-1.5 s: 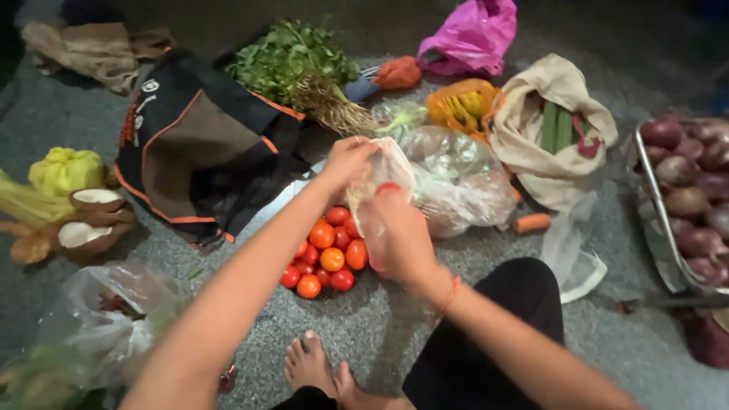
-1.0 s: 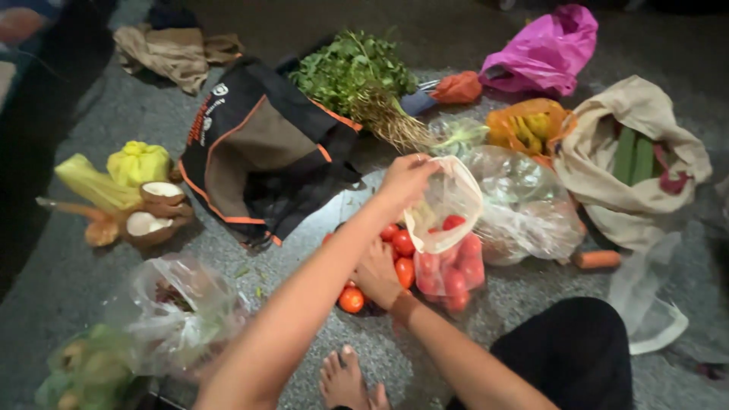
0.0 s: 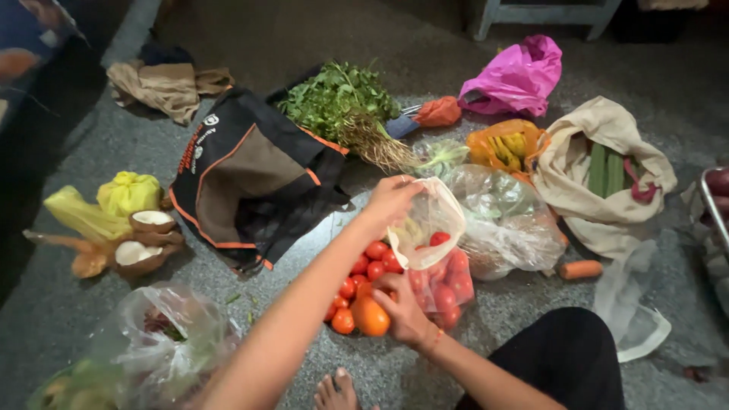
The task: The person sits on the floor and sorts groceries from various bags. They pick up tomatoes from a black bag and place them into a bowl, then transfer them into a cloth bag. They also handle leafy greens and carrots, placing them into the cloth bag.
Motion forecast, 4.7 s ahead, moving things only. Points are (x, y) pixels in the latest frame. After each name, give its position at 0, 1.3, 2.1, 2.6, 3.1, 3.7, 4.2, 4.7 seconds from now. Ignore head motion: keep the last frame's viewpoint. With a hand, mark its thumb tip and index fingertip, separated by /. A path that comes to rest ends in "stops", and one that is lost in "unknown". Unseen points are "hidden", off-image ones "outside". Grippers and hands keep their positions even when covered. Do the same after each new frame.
white mesh drawstring bag: (433, 253) (446, 265) (443, 275) (440, 272) (445, 271) (445, 277) (453, 303) (470, 309)
left hand: (421, 185)/(425, 190) (449, 192)/(444, 188) (439, 209)/(443, 205) (438, 208)/(451, 190) (436, 190)/(427, 187) (436, 168)/(428, 170) (517, 205)/(504, 204) (578, 233)/(569, 226)
right hand: (372, 309)/(370, 286) (472, 218)/(477, 210) (453, 220)/(456, 209) (452, 206)/(454, 204) (451, 210)/(458, 206) (489, 231)/(502, 232) (597, 235)/(611, 237) (626, 252)/(636, 260)

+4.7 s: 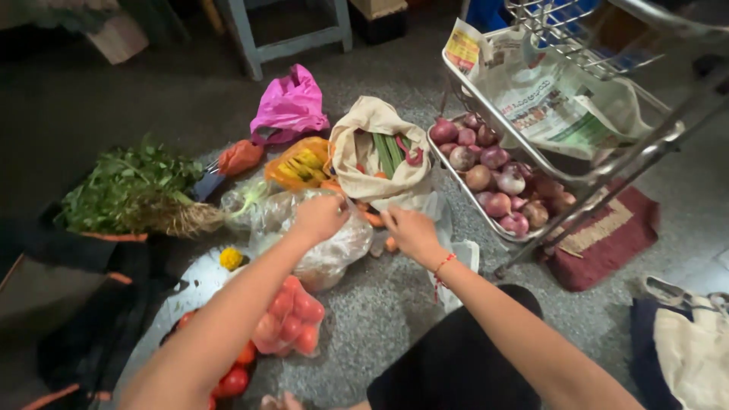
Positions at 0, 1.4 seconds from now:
left hand: (347, 213)/(342, 210) (373, 191)/(365, 187)
right hand: (382, 214)/(394, 217) (372, 196)/(374, 183)

